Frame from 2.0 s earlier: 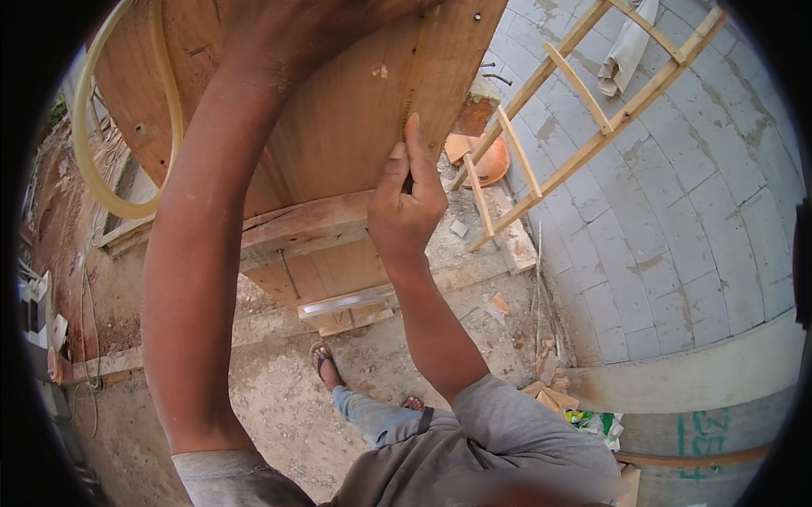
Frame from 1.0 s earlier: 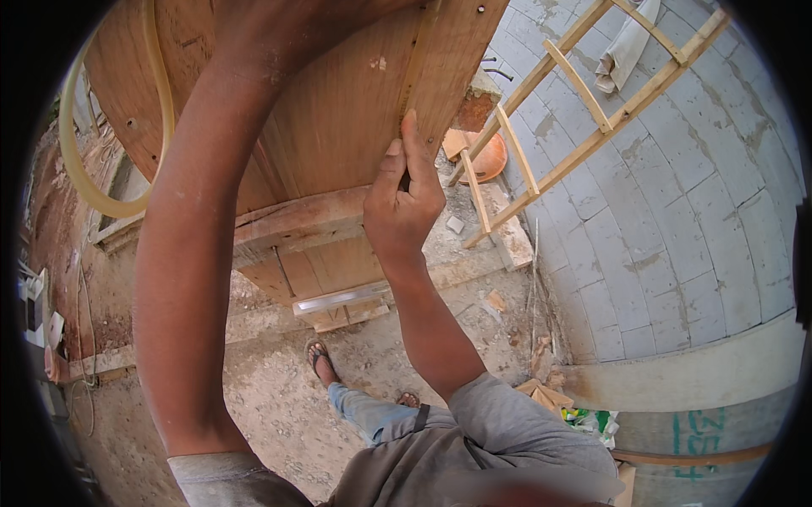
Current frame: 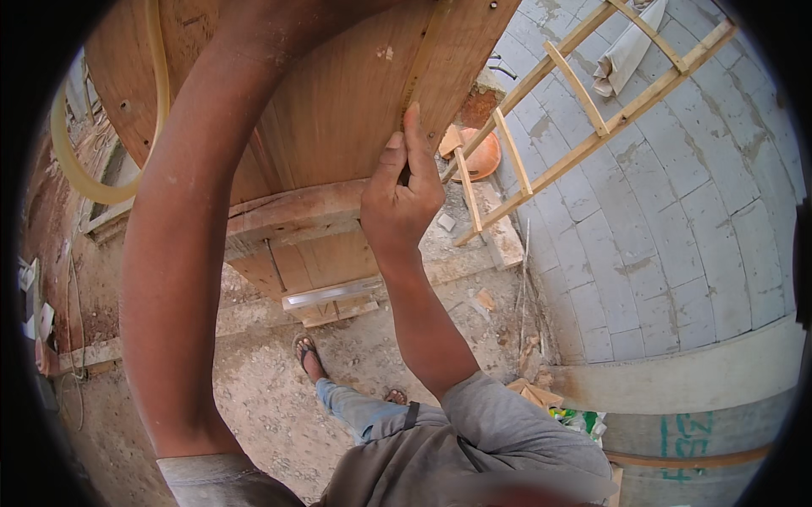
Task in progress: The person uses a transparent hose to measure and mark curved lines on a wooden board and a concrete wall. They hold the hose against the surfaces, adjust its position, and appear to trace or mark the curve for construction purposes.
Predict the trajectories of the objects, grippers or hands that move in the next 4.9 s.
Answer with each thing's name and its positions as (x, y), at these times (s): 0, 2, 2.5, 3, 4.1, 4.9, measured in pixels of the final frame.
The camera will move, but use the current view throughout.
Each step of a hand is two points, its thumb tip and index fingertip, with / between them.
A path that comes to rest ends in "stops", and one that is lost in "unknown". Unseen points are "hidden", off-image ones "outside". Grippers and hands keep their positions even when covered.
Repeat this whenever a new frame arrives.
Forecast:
yellowish transparent hose: (421, 58) (428, 63) (427, 62) (422, 65) (423, 53) (414, 38)

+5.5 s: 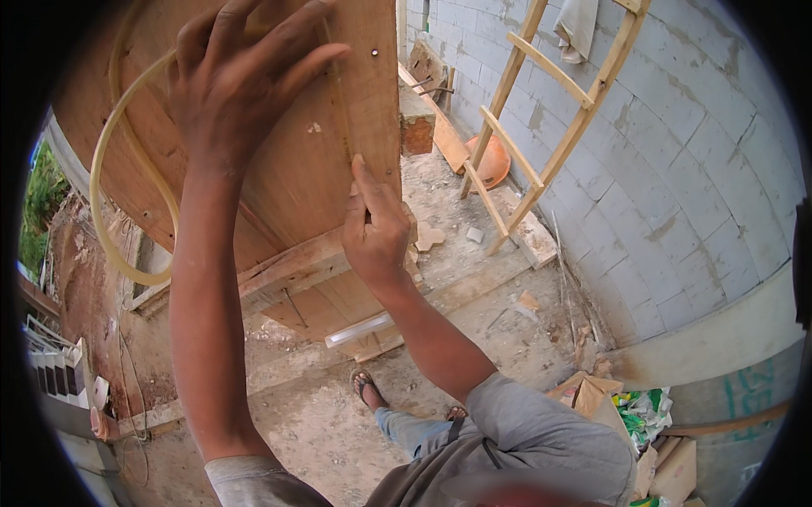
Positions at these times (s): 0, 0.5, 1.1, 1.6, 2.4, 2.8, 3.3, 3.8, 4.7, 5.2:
yellowish transparent hose: (340, 101) (299, 23) (289, 12) (277, 16) (276, 16) (275, 24) (258, 39) (263, 26) (267, 17) (293, 24)
left hand: (321, 51)/(301, 6) (232, 58)/(226, 10) (247, 43)/(212, 56) (227, 43)/(191, 55) (206, 62)/(181, 59) (200, 64)/(176, 62) (194, 62)/(171, 68) (201, 60)/(185, 60) (212, 55)/(194, 49) (224, 45)/(206, 37)
right hand: (358, 192)/(360, 158) (350, 199)/(352, 158) (346, 199)/(349, 159) (342, 199)/(346, 159) (344, 200)/(346, 159) (340, 199)/(343, 159) (330, 200)/(337, 157) (335, 201)/(338, 158) (339, 201)/(341, 159) (342, 198)/(342, 159)

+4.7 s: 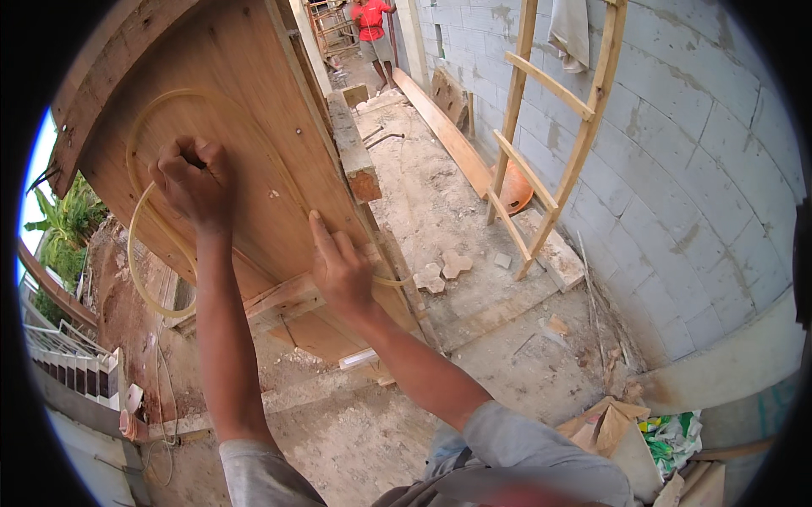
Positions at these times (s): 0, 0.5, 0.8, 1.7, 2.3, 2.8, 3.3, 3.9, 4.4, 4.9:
yellowish transparent hose: (235, 108) (255, 110) (282, 144) (238, 105) (246, 120) (268, 161) (253, 152) (243, 219) (301, 258) (383, 360)
right hand: (321, 246)/(315, 212) (324, 244)/(318, 212) (325, 239)/(317, 207) (322, 247)/(316, 213) (320, 250)/(314, 212) (313, 251)/(309, 214) (306, 255)/(303, 216) (355, 279)/(342, 240) (424, 266)/(404, 248) (446, 209)/(436, 206)

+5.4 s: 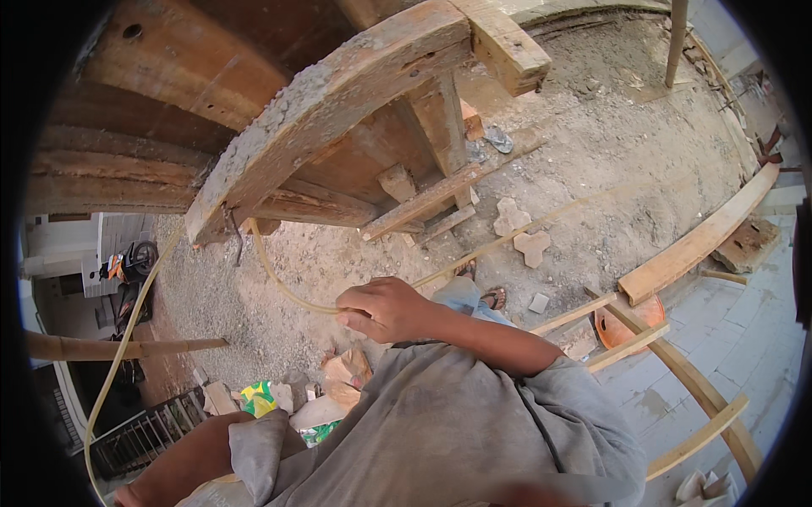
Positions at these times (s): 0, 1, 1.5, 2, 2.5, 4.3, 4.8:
yellowish transparent hose: (285, 292) (581, 149) (738, 207) hidden (793, 196) hidden hidden
left hand: (114, 339)/(111, 332) (476, 210)/(467, 213) (529, 77)/(517, 82) (675, 69)/(671, 73) (674, 82)/(665, 85) unknown
right hand: (335, 313)/(340, 303) (692, 127)/(694, 121) (787, 221)/(786, 227) unknown

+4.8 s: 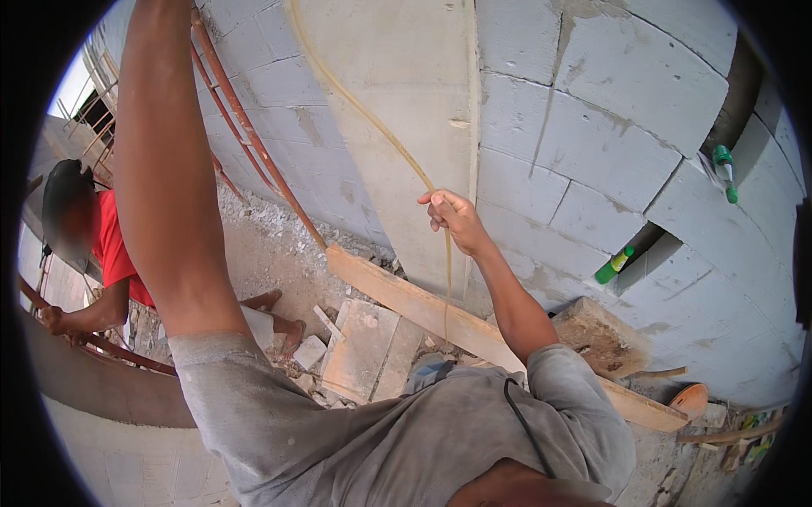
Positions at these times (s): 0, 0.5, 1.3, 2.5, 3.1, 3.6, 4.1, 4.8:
yellowish transparent hose: (374, 120) (356, 66) (323, 19) (298, 17) (367, 101) (414, 149) (410, 112) (434, 60)
right hand: (431, 196)/(418, 204) (413, 160)/(403, 163) (395, 109)/(386, 112) (381, 103)/(370, 110) (415, 99)/(373, 111) (387, 39)/(382, 44) (410, 34)/(413, 32) (446, 146)/(437, 154)

